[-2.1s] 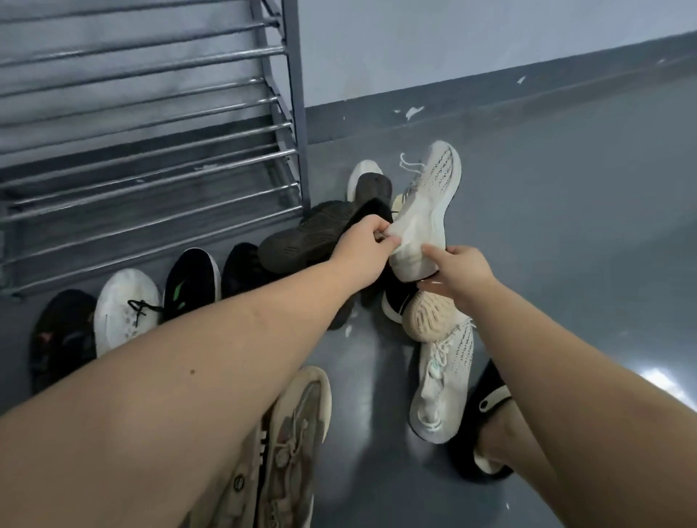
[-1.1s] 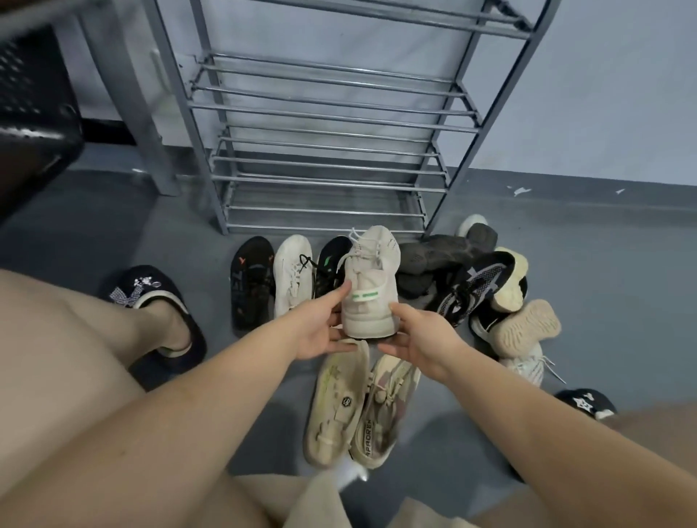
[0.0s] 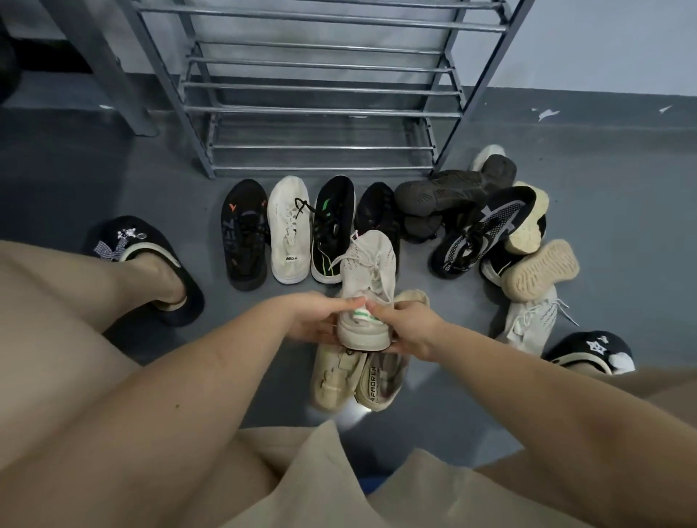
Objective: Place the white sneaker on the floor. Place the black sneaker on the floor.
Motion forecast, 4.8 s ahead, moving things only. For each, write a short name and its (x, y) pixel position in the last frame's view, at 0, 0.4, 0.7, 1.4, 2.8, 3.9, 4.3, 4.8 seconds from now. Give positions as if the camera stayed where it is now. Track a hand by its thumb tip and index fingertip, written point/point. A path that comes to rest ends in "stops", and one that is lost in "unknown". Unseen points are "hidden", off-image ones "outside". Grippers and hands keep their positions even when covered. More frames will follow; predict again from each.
white knit sneaker: (367, 288) (296, 320) (292, 353) stops
black sneaker with gray mesh pattern: (484, 231) (484, 231) (484, 231) (484, 231) (481, 229) (362, 261) (371, 280) (438, 324)
left hand: (366, 302)/(363, 318) (290, 345)/(275, 348) (291, 326)/(271, 299) (389, 278)/(390, 236) (455, 241)/(442, 240) (345, 276)/(350, 285) (355, 293)/(360, 303) (430, 338)/(428, 345)
right hand: (362, 303)/(365, 315) (285, 345)/(290, 355) (319, 325)/(334, 323) (425, 302)/(437, 263) (467, 250)/(460, 257) (364, 284)/(367, 288) (375, 305)/(376, 308) (447, 346)/(443, 349)

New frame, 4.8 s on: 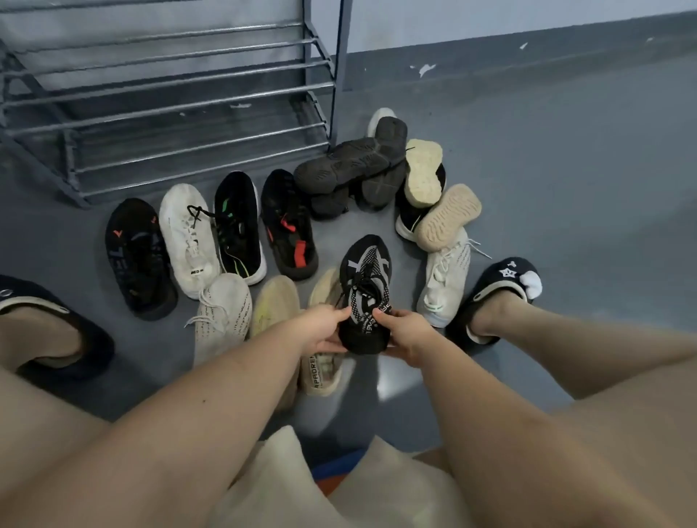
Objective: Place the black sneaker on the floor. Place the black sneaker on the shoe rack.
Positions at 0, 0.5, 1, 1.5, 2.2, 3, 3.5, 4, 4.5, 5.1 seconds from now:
black sneaker with gray mesh pattern: (365, 294) (377, 329) (376, 339) stops
black sneaker with red heel tab: (340, 165) (340, 165) (340, 165) (340, 165) (338, 162) (369, 185) (358, 205) (347, 212) (333, 230) (316, 220)
left hand: (352, 310)/(355, 317) (367, 350)/(367, 346) (365, 278)/(357, 248) (329, 226)/(319, 193) (324, 171)/(305, 151) (348, 201)/(340, 191) (333, 213)/(329, 214) (324, 250)/(317, 249) (300, 258)/(312, 255) (303, 240)/(309, 239)
right hand: (369, 313)/(369, 317) (391, 319)/(391, 338) (380, 288)/(397, 264) (368, 214)/(378, 182) (331, 161)/(336, 143) (356, 196)/(369, 186) (344, 207)/(358, 191) (345, 218)/(402, 200) (350, 221)/(381, 197) (316, 255)/(325, 246)

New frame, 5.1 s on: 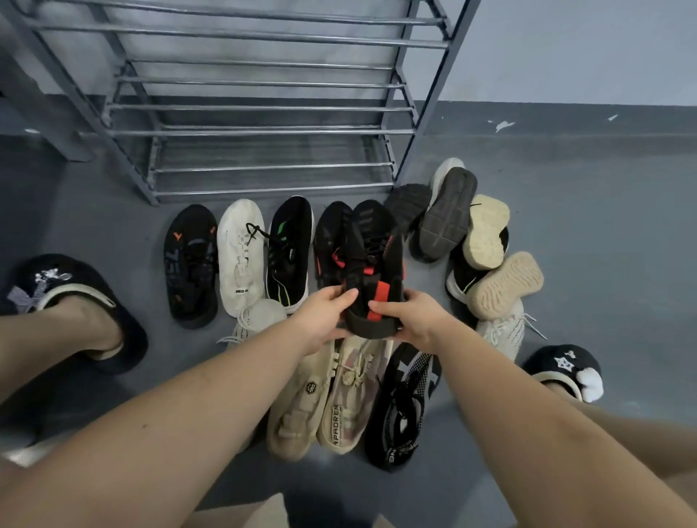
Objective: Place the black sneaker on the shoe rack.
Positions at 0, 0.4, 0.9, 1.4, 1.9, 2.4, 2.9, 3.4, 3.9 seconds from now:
black sneaker with red heel tab: (372, 269) (388, 239) (388, 247) (390, 247) (381, 221) (306, 74) outside outside outside
black sneaker with red heel tab: (331, 245) (331, 245) (338, 254) (340, 262) (307, 223) (198, 89) outside outside outside
left hand: (357, 289)/(361, 287) (342, 284)/(329, 278) (354, 279)/(319, 280) (342, 273)/(339, 281) (295, 239)/(301, 251) (146, 79)/(179, 119) outside outside outside
right hand: (366, 307)/(375, 295) (384, 276)/(398, 261) (382, 286)/(388, 274) (390, 281)/(388, 271) (383, 259)/(379, 244) (312, 128)/(307, 122) outside outside outside

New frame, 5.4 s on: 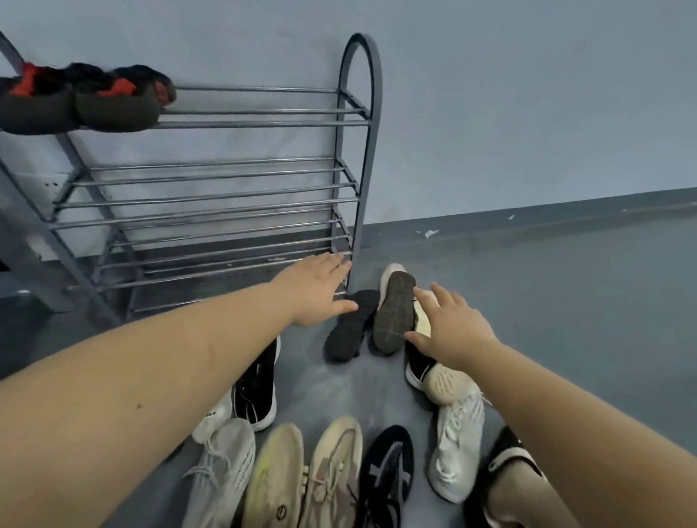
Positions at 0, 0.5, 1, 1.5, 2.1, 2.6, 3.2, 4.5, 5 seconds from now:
black sneaker with gray mesh pattern: (352, 326) (352, 326) (352, 326) (351, 326) (343, 288) (349, 305) (361, 329) (343, 326) (380, 354)
left hand: (357, 300)/(351, 254) (342, 324)/(335, 290) (332, 344)/(324, 322) (333, 345)/(329, 331) (312, 317)/(314, 290) (305, 334)/(311, 288) (334, 356)/(340, 308) (316, 352)/(322, 334) (364, 378)/(363, 360)
right hand: (404, 329)/(414, 282) (381, 344)/(390, 309) (348, 351)/(362, 329) (343, 351)/(351, 336) (335, 316)/(333, 309) (326, 305)/(324, 317) (343, 329)/(352, 326) (340, 367)/(348, 326) (361, 414)/(383, 364)

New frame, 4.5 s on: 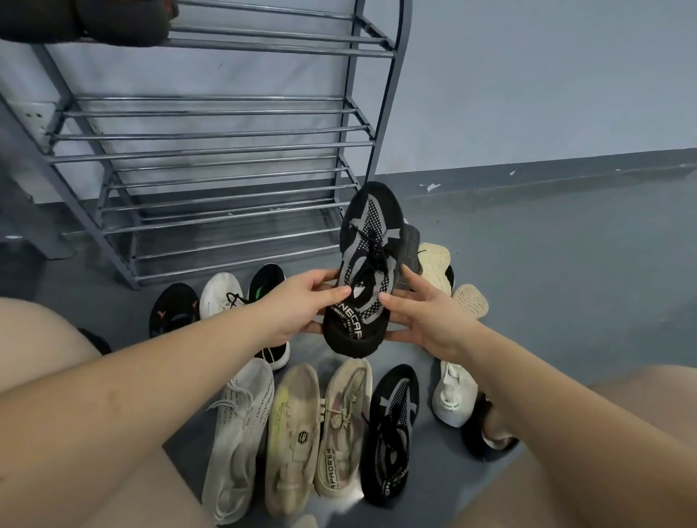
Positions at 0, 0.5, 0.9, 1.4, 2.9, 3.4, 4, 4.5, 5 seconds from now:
black sneaker with gray mesh pattern: (390, 434) (390, 434) (390, 434) (387, 427) (380, 377) (320, 270) (276, 86) (264, 39) (266, 35)
black sneaker with gray mesh pattern: (365, 269) (399, 298) (445, 363) (456, 404) (431, 371) (379, 269) (352, 84) (331, 39) (329, 36)
left hand: (349, 288)/(350, 273) (390, 315)/(386, 300) (416, 381)/(400, 371) (404, 464)/(383, 454) (395, 403)/(386, 395) (328, 288)/(333, 291) (287, 86)/(294, 105) (273, 26)/(276, 48) (292, 61)/(251, 28)
right hand: (375, 301)/(380, 263) (388, 347)/(402, 305) (438, 400)/(451, 362) (445, 455)/(481, 410) (429, 396)/(430, 395) (384, 296)/(381, 292) (357, 91)/(349, 110) (331, 31)/(326, 57) (321, 66)/(339, 30)

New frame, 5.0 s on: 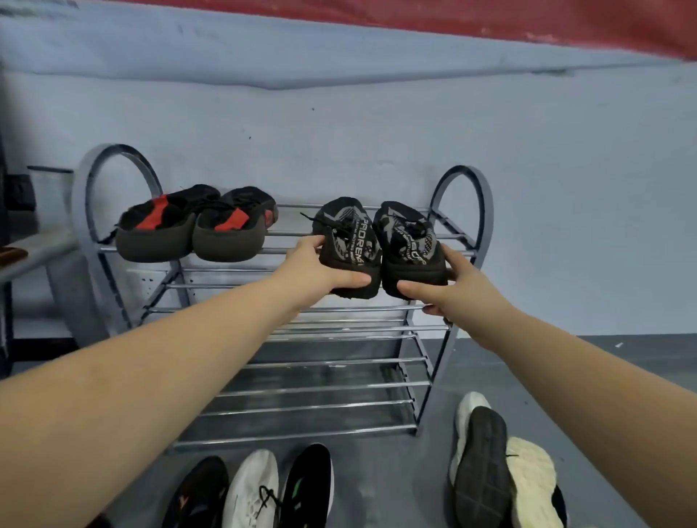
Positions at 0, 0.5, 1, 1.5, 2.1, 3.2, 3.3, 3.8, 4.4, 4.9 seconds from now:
black sneaker with gray mesh pattern: (347, 245) (352, 225) stops
black sneaker with gray mesh pattern: (409, 249) (408, 228) stops
black sneaker with grid-pattern sole: (482, 468) (482, 468) (482, 468) (482, 468) (482, 468) (483, 466) (483, 466) (461, 474) outside outside
left hand: (370, 279)/(335, 241) (372, 234)/(342, 228) (376, 235)/(337, 219) (440, 416)/(438, 343) outside/(504, 466) (469, 506)/(462, 499) (466, 504)/(460, 492) (431, 511)/(433, 486) outside outside
right hand: (400, 285)/(420, 247) (405, 244)/(421, 231) (401, 247)/(438, 220) (498, 455)/(515, 382) outside (486, 494)/(513, 482) (482, 485)/(503, 484) (477, 483)/(478, 505) outside outside

